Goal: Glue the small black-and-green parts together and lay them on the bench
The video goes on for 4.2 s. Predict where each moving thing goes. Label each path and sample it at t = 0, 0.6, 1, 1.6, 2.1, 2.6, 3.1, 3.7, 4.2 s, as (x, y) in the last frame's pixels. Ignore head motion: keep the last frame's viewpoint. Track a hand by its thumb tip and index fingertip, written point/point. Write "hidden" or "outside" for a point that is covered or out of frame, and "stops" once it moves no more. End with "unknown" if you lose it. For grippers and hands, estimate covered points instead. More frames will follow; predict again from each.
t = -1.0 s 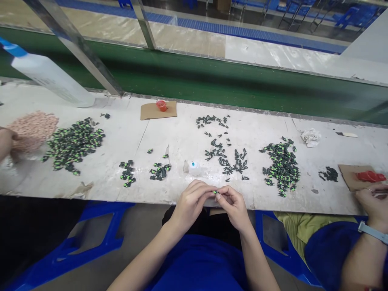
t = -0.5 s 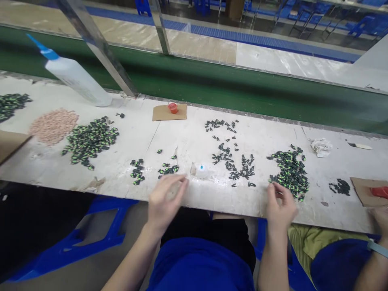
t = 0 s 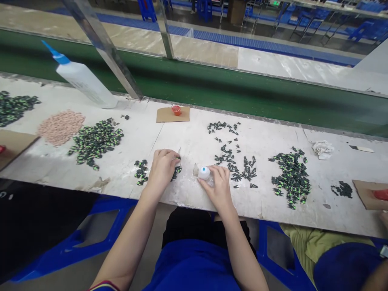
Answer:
small glue bottle with blue nozzle: (204, 173) (228, 190) (221, 186) (221, 184) (220, 185) (234, 184) (206, 170) stops
small black-and-green part: hidden (201, 187) (201, 186) (201, 186) (201, 185) (201, 185) (201, 187) (208, 190) (217, 195)
tiny black plastic piece: hidden hidden hidden hidden hidden hidden (237, 188) (232, 189) (220, 195)
left hand: (177, 158)/(180, 158) (200, 187)/(202, 182) (200, 186)/(201, 182) (200, 186)/(202, 185) (199, 186)/(202, 184) (200, 187)/(203, 184) (200, 189)/(202, 184) (206, 192)/(207, 190) (214, 196)/(219, 196)
right hand: (198, 180)/(204, 168) (226, 194)/(226, 190) (224, 185)/(224, 192) (223, 183)/(221, 189) (223, 184)/(221, 190) (235, 184)/(233, 184) (201, 177)/(211, 165) (232, 189)/(229, 189) (220, 198)/(217, 197)

